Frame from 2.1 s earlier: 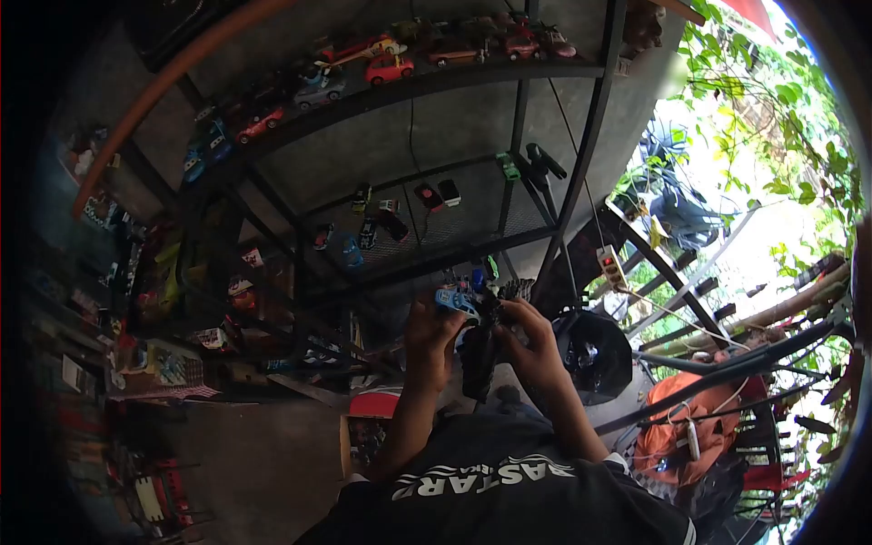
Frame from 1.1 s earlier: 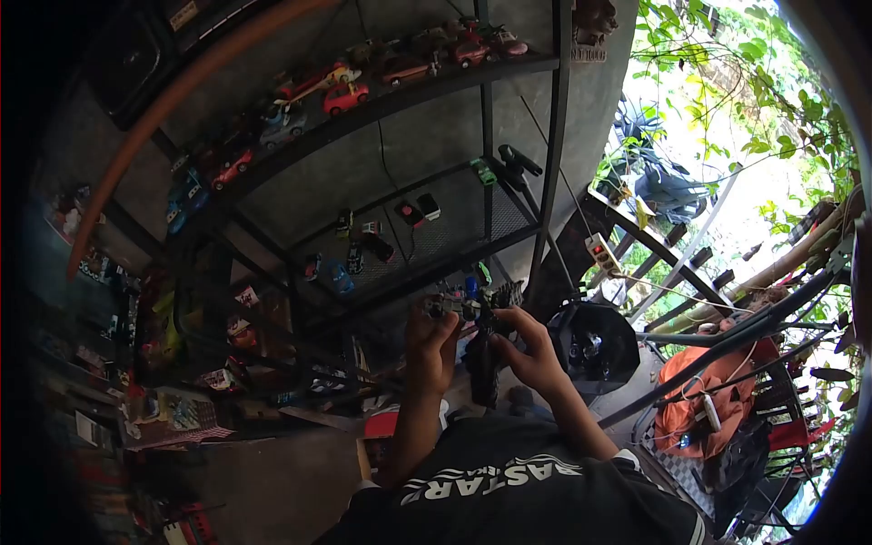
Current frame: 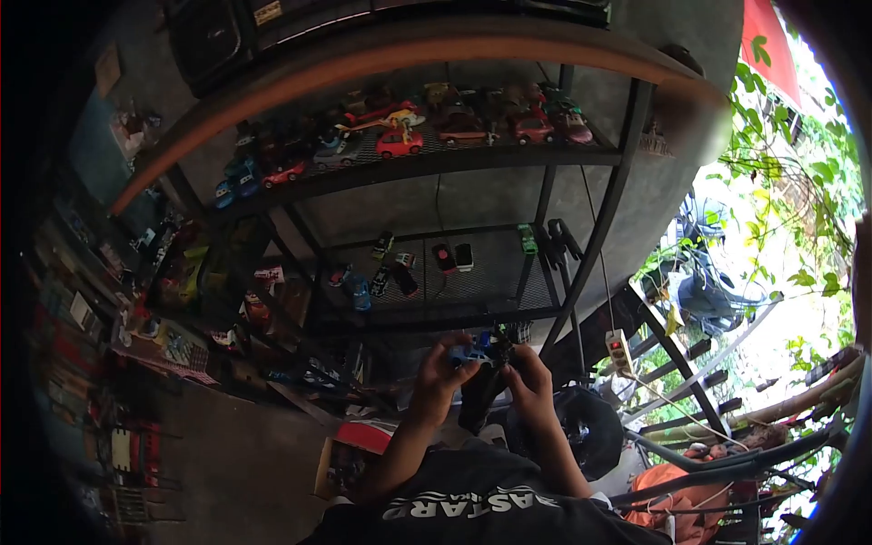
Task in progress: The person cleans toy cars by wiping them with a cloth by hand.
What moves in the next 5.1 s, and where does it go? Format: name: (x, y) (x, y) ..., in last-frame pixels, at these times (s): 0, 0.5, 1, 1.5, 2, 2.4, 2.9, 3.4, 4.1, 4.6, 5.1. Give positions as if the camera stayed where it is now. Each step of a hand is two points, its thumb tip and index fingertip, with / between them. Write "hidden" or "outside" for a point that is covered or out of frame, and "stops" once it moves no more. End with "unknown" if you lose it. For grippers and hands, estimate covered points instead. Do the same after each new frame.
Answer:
light blue toy car: (471, 354) (450, 370) (429, 400) (417, 389) (454, 363) (442, 360) (415, 381) (432, 376) (490, 351) (528, 333) (544, 332)
dark checkered cloth: (490, 379) (477, 382) (454, 399) (449, 405) (489, 389) (479, 388) (463, 381) (444, 395) (534, 361) (541, 337) (558, 350)
left hand: (472, 363)/(465, 338) (467, 385)/(463, 361) (430, 417)/(432, 387) (428, 403)/(418, 365) (460, 381)/(448, 346) (450, 377)/(435, 341) (419, 399)/(407, 357) (439, 402)/(435, 370) (533, 392)/(533, 357) (531, 358)/(527, 316) (553, 355)/(546, 323)
right hand: (501, 370)/(504, 351) (486, 378)/(486, 359) (459, 402)/(451, 378) (461, 407)/(458, 382) (485, 403)/(484, 378) (477, 399)/(472, 377) (469, 387)/(472, 366) (454, 396)/(449, 364) (542, 371)/(539, 334) (548, 366)/(547, 326) (567, 358)/(560, 328)

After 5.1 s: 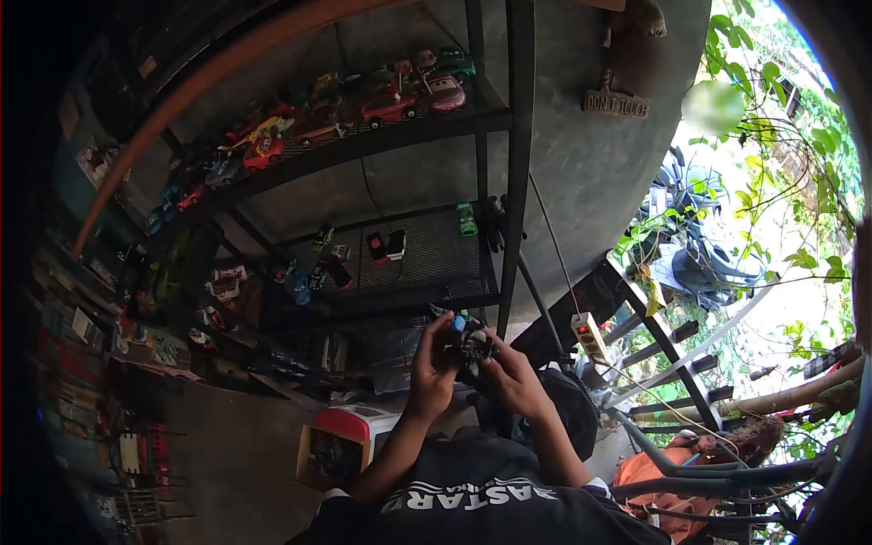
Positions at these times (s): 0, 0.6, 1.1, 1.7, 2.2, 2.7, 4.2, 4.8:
light blue toy car: (458, 328) hidden hidden hidden hidden hidden (386, 339) (336, 347)
dark checkered cloth: (476, 349) (434, 363) (349, 406) (298, 418) (313, 393) (357, 374) (416, 366) (339, 329)
left hand: (469, 354)/(460, 318) (433, 395)/(433, 364) (334, 387)/(322, 352) (282, 405)/(281, 379) (291, 407)/(288, 375) (349, 382)/(349, 353) (379, 343)/(378, 326) (334, 354)/(334, 332)
right hand: (484, 358)/(480, 323) (448, 366)/(439, 335) (362, 411)/(354, 379) (308, 428)/(300, 392) (323, 403)/(321, 371) (371, 389)/(364, 357) (425, 368)/(422, 343) (350, 361)/(341, 335)

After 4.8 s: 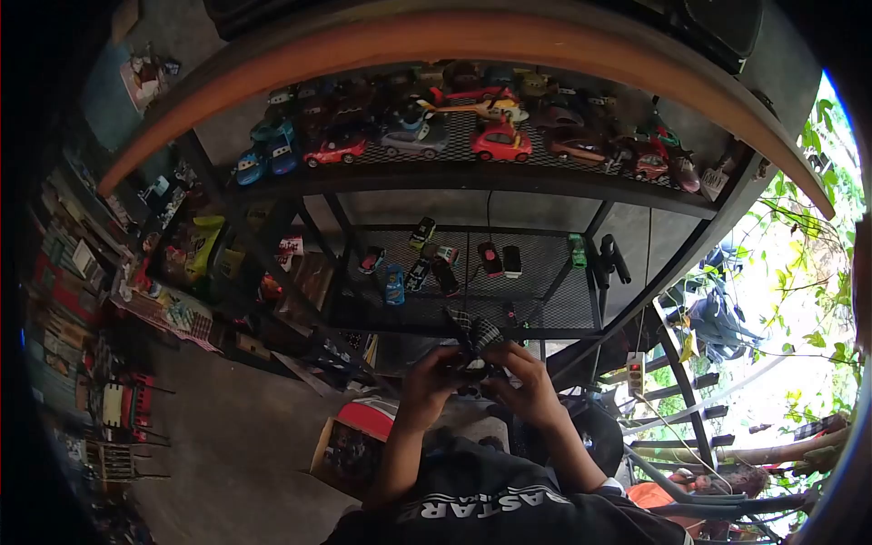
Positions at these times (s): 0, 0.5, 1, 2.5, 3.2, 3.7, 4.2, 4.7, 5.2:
light blue toy car: (467, 368) (431, 363) (394, 357) (391, 357) (450, 402) (432, 395) (402, 381) (361, 371) (412, 357)
dark checkered cloth: (481, 352) (449, 366) (413, 374) (408, 364) (444, 364) (450, 362) (437, 355) (459, 361) (430, 370)
left hand: (467, 377)/(463, 351) (445, 388)/(446, 359) (389, 374)/(390, 344) (380, 367)/(379, 338) (446, 408)/(444, 358) (409, 386)/(421, 352) (378, 371)/(390, 350) (348, 375)/(335, 330) (413, 375)/(412, 344)
right hand: (488, 386)/(486, 359) (467, 372)/(460, 343) (428, 384)/(419, 364) (423, 397)/(406, 377) (462, 366)/(459, 342) (471, 359)/(465, 348) (470, 370)/(472, 360) (501, 372)/(496, 352) (433, 384)/(428, 356)

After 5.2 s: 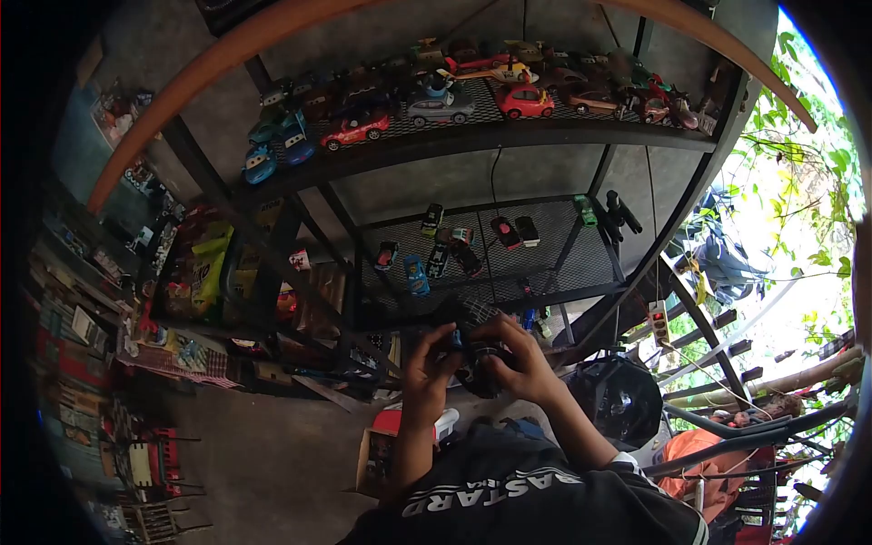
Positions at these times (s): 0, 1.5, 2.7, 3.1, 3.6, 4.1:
light blue toy car: (456, 339) hidden hidden (555, 367) (482, 346) hidden
dark checkered cloth: (480, 347) (547, 357) (612, 360) (564, 374) (503, 375) (526, 358)
left hand: (462, 357)/(454, 327) (529, 356)/(516, 325) (585, 362)/(574, 336) (551, 368)/(545, 338) (485, 356)/(476, 328) (511, 391)/(514, 329)
right hand: (486, 361)/(476, 334) (540, 347)/(540, 321) (608, 361)/(610, 341) (563, 363)/(563, 345) (507, 375)/(508, 357) (528, 354)/(524, 338)

